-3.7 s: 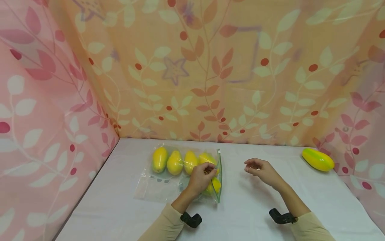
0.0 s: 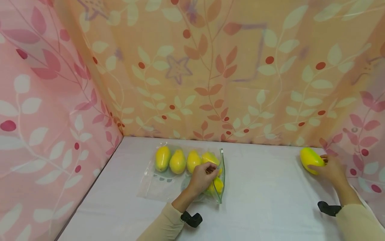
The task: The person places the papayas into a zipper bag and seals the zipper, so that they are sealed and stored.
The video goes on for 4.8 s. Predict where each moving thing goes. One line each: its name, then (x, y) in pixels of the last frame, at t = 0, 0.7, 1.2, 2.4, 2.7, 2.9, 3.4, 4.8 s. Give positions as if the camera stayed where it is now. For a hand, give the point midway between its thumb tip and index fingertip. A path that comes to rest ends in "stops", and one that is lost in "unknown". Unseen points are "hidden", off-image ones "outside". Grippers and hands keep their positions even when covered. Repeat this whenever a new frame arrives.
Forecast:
yellow-green papaya: (214, 186) (214, 186) (214, 186) (214, 186) (187, 181) (185, 181) (182, 182) (174, 183)
yellow-green papaya: hidden (285, 173) (263, 180) (231, 188) (227, 187) (223, 186) (217, 186) (203, 182)

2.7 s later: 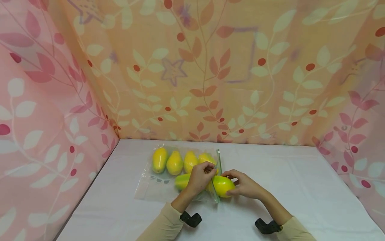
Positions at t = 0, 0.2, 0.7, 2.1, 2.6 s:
yellow-green papaya: (183, 182) (181, 182) (178, 183) (171, 184) (171, 184)
yellow-green papaya: (223, 186) (219, 185) (213, 186) (200, 183) (200, 183)
right hand: (223, 186) (221, 185) (220, 183) (225, 164) (225, 154)

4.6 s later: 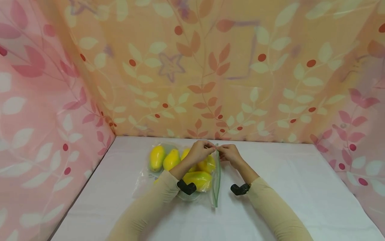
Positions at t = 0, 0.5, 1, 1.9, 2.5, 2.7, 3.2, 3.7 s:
left hand: (216, 150) (214, 140) (213, 140) (214, 146) (214, 144) (215, 144) (213, 138) (214, 138)
right hand: (216, 149) (215, 149) (216, 149) (216, 149) (216, 160) (217, 168) (219, 202) (224, 210)

